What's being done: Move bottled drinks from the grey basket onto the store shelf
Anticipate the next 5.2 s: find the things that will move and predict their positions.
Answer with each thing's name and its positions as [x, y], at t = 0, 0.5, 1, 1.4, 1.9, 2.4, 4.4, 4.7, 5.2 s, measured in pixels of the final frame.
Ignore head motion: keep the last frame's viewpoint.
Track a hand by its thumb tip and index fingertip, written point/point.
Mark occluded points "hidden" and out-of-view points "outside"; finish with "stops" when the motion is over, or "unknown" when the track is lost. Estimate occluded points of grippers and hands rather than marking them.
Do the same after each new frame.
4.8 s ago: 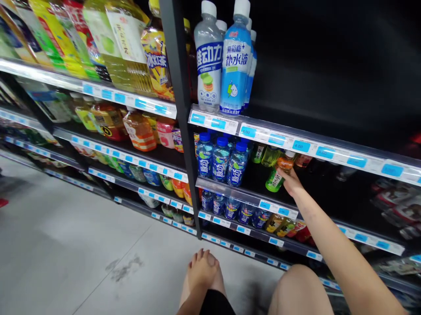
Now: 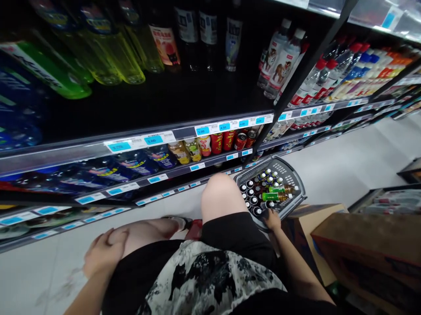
green-label tea bottle with white cap: [274, 197] [274, 197] [274, 197] [268, 200] [268, 186] [250, 231] [234, 225] stops
right hand: [265, 217]/[269, 208] [285, 204]/[286, 194] [280, 203]/[284, 201] [272, 199]/[274, 200] [273, 188]/[280, 177] [250, 224]/[255, 204] [236, 213]/[227, 199] [245, 215]/[231, 201] [228, 228]/[231, 202]

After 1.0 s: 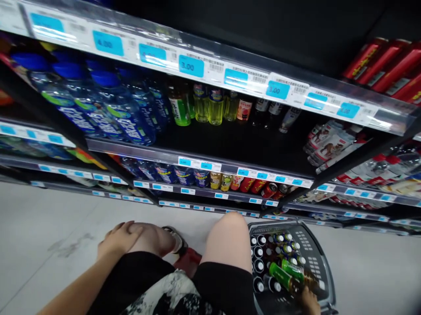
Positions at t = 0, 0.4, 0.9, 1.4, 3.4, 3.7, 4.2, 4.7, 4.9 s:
green-label tea bottle with white cap: [285, 278] [279, 278] [290, 263] [255, 314] [239, 291] [240, 297] [240, 294] [238, 282] [231, 247]
left hand: [141, 224]/[134, 221] [146, 223]/[139, 218] [144, 229]/[139, 221] [142, 228]/[137, 221] [144, 227]/[140, 220] [144, 227]/[140, 220] [142, 228]/[139, 221] [154, 230]/[145, 223] [151, 230]/[145, 220]
right hand: [296, 295]/[301, 294] [285, 281]/[288, 283] [296, 271]/[307, 259] [259, 310]/[271, 283] [249, 281]/[242, 253] [258, 292]/[245, 259] [233, 295]/[245, 260] [221, 286]/[243, 248] [207, 256]/[230, 232]

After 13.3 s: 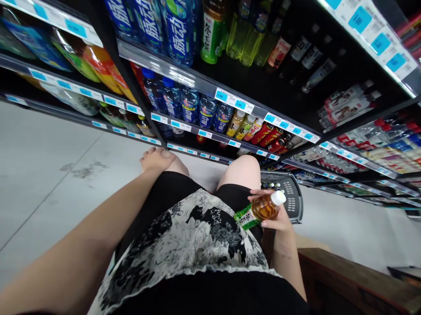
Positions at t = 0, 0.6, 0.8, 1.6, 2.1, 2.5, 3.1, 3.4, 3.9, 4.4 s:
green-label tea bottle with white cap: [259, 211] [265, 191] [263, 192] [263, 195] [268, 197] [264, 194] stops
right hand: [261, 221]/[261, 195] [256, 181]/[272, 178] [257, 186]/[271, 178] [257, 192]/[270, 181] [258, 192]/[275, 181] [261, 182]/[272, 176] stops

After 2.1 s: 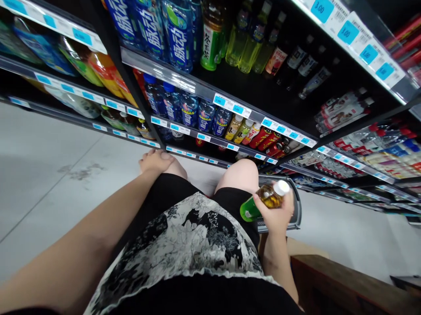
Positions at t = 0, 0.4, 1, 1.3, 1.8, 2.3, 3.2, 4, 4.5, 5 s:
green-label tea bottle with white cap: [264, 201] [261, 199] [261, 199] [261, 198] [261, 199] [261, 199] [261, 198] [254, 195] [248, 153] [260, 75]
right hand: [254, 196]/[272, 185] [258, 186]/[269, 180] [256, 187]/[269, 179] [256, 186]/[269, 179] [255, 186]/[269, 179] [255, 186]/[269, 179] [260, 183]/[272, 177] [255, 174]/[261, 170] [254, 148]/[266, 148] [252, 68]/[279, 71]

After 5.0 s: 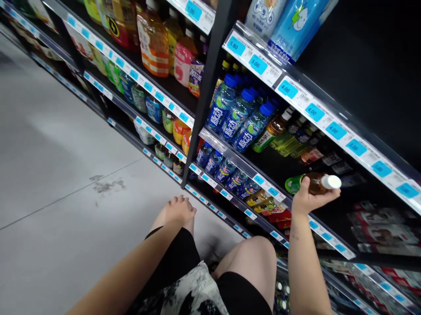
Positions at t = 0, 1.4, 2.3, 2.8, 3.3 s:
green-label tea bottle with white cap: [312, 184] [267, 140] [262, 140] stops
right hand: [307, 179]/[328, 181] [250, 157]/[258, 164] outside unknown

